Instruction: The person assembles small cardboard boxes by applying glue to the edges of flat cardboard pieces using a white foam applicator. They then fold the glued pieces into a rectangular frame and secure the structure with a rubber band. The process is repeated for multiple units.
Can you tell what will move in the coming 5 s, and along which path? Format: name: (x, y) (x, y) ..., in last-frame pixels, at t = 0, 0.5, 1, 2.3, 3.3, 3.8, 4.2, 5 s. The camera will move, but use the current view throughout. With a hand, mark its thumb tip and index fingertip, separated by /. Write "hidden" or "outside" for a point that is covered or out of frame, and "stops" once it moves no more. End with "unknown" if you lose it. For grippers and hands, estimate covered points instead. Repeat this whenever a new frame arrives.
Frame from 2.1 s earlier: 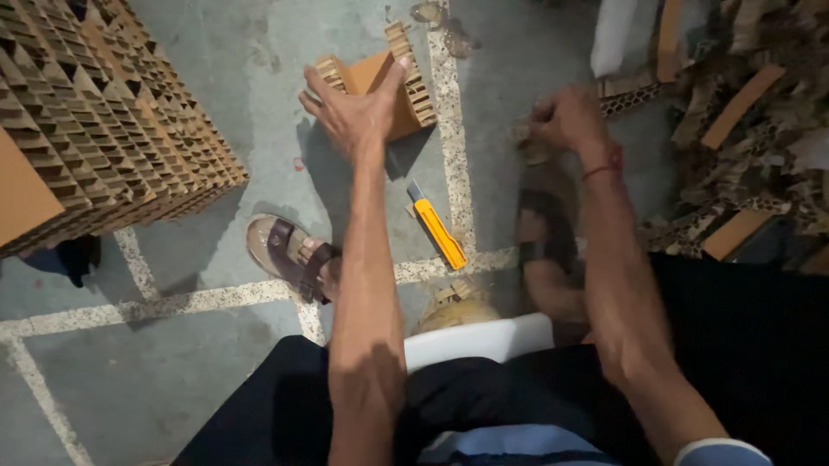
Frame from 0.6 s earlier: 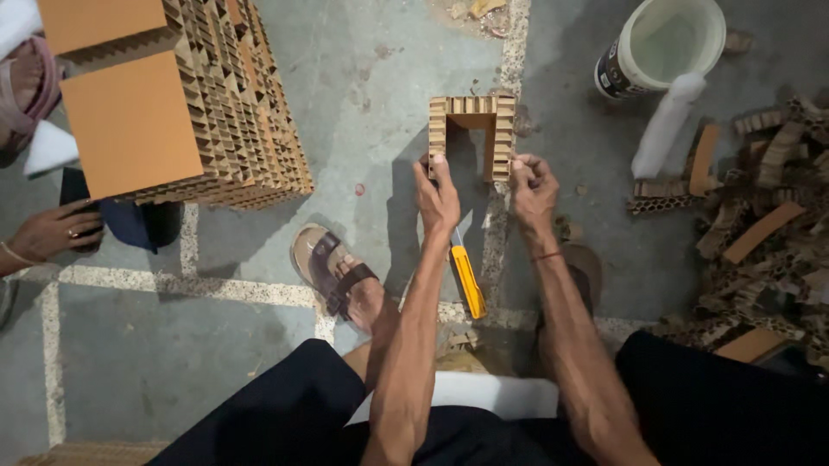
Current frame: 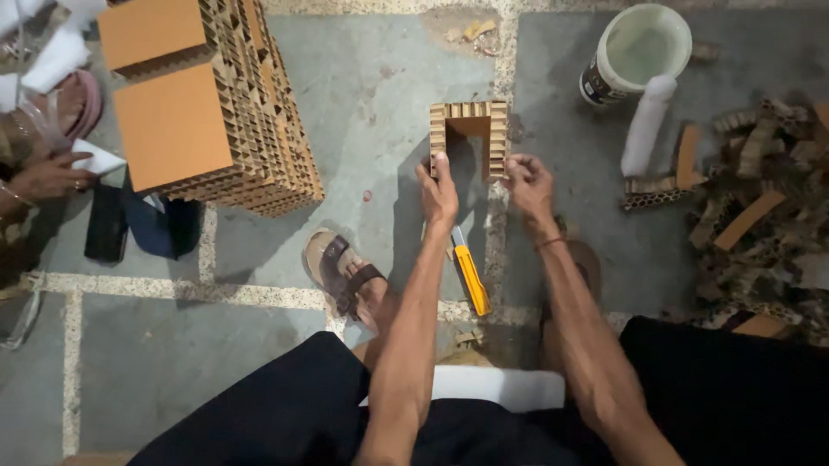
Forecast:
U-shaped honeycomb cardboard piece: (469, 129) (469, 127) (469, 127) (469, 127) (474, 126) (481, 124) (480, 125) (483, 142)
thin rubber band: hidden (503, 163) (450, 153) (470, 167) (500, 148) hidden hidden (482, 153)
left hand: (440, 158)/(429, 160) (505, 163)/(499, 156) (383, 142)/(388, 112) (451, 190)/(439, 184) (501, 148)/(419, 114) (503, 146)/(420, 114) (501, 148)/(423, 113) (459, 166)/(433, 139)
right hand: (511, 164)/(510, 161) (509, 165)/(505, 156) (504, 149)/(501, 105) (493, 136)/(513, 122) (512, 135)/(512, 128) (526, 158)/(527, 148) (513, 135)/(513, 130) (507, 171)/(507, 159)

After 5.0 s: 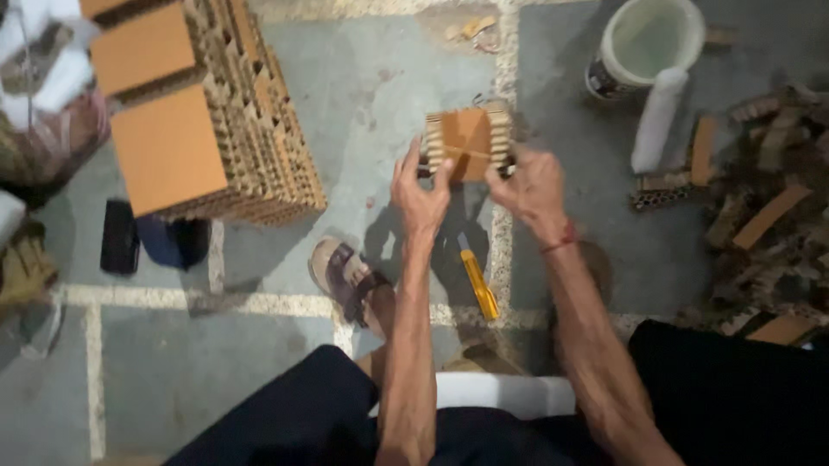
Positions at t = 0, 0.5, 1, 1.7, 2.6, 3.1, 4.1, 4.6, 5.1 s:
U-shaped honeycomb cardboard piece: (468, 142) (463, 152) (466, 158) (449, 237) hidden hidden hidden hidden hidden
three-panel honeycomb cardboard piece: (148, 71) (148, 71) (148, 71) (148, 71) (95, 95) (422, 107) (446, 141) (451, 136) (457, 128)
white foam applicator: (658, 119) (658, 119) (658, 119) (658, 119) (658, 119) (658, 119) outside outside (517, 130)
left hand: (445, 167)/(418, 141) (440, 154)/(421, 154) (442, 159)/(424, 170) (368, 246)/(369, 253) (411, 168)/(409, 174) (357, 203)/(390, 177) (383, 185)/(379, 180) (390, 178)/(386, 176) (400, 178)/(402, 184)
right hand: (494, 171)/(494, 158) (481, 154)/(500, 147) (485, 160)/(503, 154) (473, 211)/(484, 203) (160, 101)/(204, 105) (441, 164)/(446, 170) (642, 5)/outside outside (495, 142)/(513, 126)

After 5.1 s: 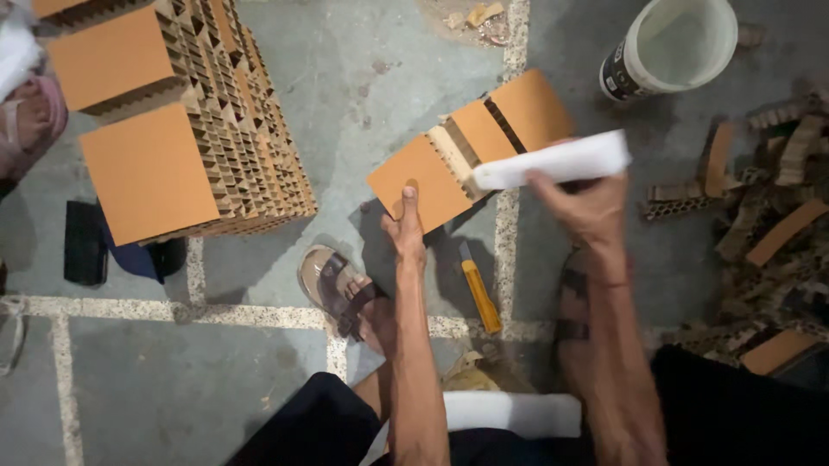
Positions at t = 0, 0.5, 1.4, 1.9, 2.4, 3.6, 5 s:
three-panel honeycomb cardboard piece: (477, 140) (470, 171) (481, 152) (461, 154) (460, 152) (450, 188) (469, 179)
white foam applicator: (554, 160) (522, 89) (554, 149) (557, 137) (551, 140) (805, 17) (577, 166)
left hand: (411, 188)/(411, 191) (420, 194)/(418, 192) (421, 198)/(418, 197) (411, 201)/(406, 196) (406, 198)/(403, 191) (404, 204)/(370, 199) (488, 211)/(466, 137)
right hand: (531, 173)/(550, 155) (474, 116)/(479, 113) (524, 179)/(530, 161) (517, 176)/(524, 153) (509, 175)/(516, 159) (748, 50)/(784, 36) (538, 187)/(550, 177)

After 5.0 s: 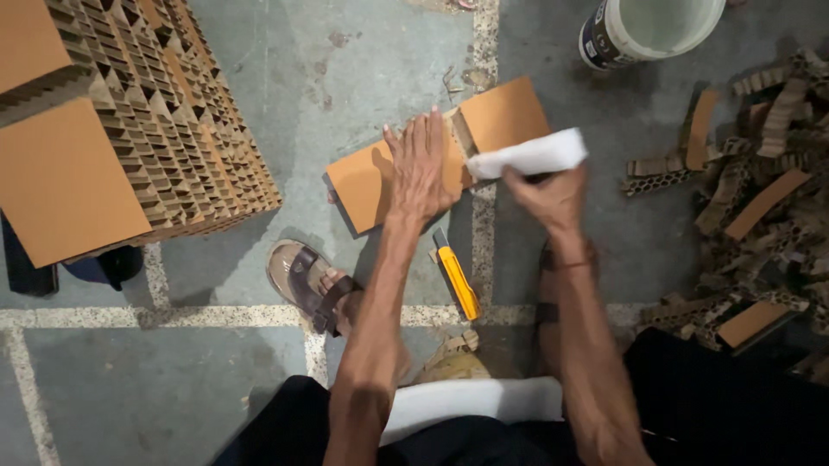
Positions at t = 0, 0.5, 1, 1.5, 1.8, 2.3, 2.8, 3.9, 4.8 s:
three-panel honeycomb cardboard piece: (440, 153) (445, 179) (451, 172) (453, 169) (453, 169) (449, 168) (442, 164) (439, 154) (440, 163)
white foam applicator: (528, 155) (508, 114) (528, 125) (548, 133) (541, 126) (540, 117) (539, 115) (556, 154) (820, 24)
left hand: (457, 189)/(429, 111) (473, 216)/(432, 138) (487, 218)/(447, 144) (481, 218)/(441, 145) (477, 228)/(442, 149) (471, 214)/(440, 149) (466, 208)/(426, 137) (464, 203)/(397, 132) (458, 197)/(419, 114)
right hand: (505, 165)/(518, 152) (484, 119)/(503, 111) (496, 140)/(514, 129) (521, 153)/(531, 136) (519, 151)/(528, 131) (517, 139)/(532, 117) (510, 143)/(535, 112) (531, 181)/(546, 146) (762, 46)/(797, 23)

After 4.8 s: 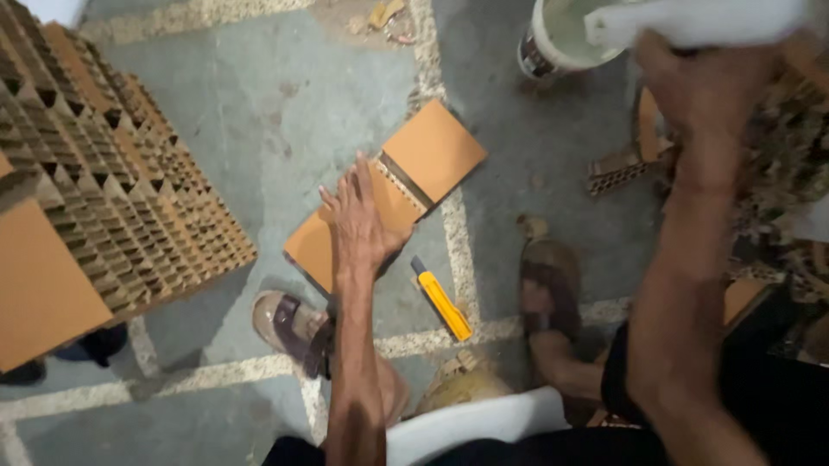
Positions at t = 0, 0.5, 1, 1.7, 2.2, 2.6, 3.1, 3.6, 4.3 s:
three-panel honeycomb cardboard piece: (386, 197) (393, 176) (396, 172) (399, 164) (400, 160) (401, 157) stops
white foam applicator: (693, 22) outside (616, 19) (472, 133) (405, 76) (458, 126) (413, 75) (469, 125) (456, 147)
left hand: (412, 226)/(355, 155) (390, 230)/(296, 183) (381, 246)/(307, 201) (384, 237)/(313, 194) (385, 233)/(315, 193) (386, 230)/(318, 191) stops
right hand: (649, 47)/(673, 23) (584, 10)/outside (612, 5)/(612, 11) (450, 149)/(461, 137) (397, 97)/(405, 86) (453, 150)/(452, 131) (410, 98)/(412, 82) (461, 151)/(464, 135) (437, 182)/(445, 167)

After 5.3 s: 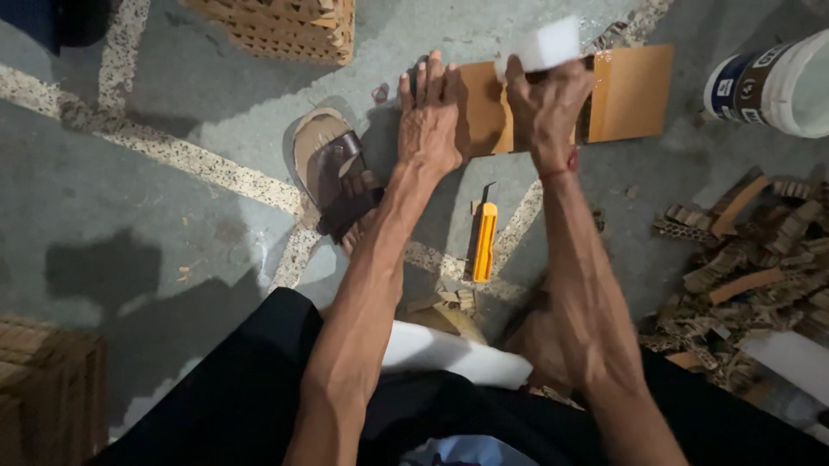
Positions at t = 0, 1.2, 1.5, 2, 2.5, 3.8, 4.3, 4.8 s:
three-panel honeycomb cardboard piece: (551, 104) (552, 98) (551, 100) (548, 100) (548, 102) (527, 112) (533, 104) (539, 87)
white foam applicator: (547, 47) (544, 94) (567, 93) (538, 133) (532, 91) (706, 192) stops
left hand: (455, 150)/(450, 63) (460, 153)/(445, 64) (462, 155)/(445, 65) (457, 158)/(444, 64) (452, 157)/(441, 62) (447, 158)/(401, 72) (477, 102)/(452, 78) (512, 99)/(493, 72)
right hand: (514, 62)/(545, 71) (515, 109)/(531, 100) (540, 113)/(540, 108) (519, 152)/(529, 137) (514, 116)/(532, 107) (615, 127)/(656, 117) (572, 133)/(605, 116) (554, 117)/(590, 107)

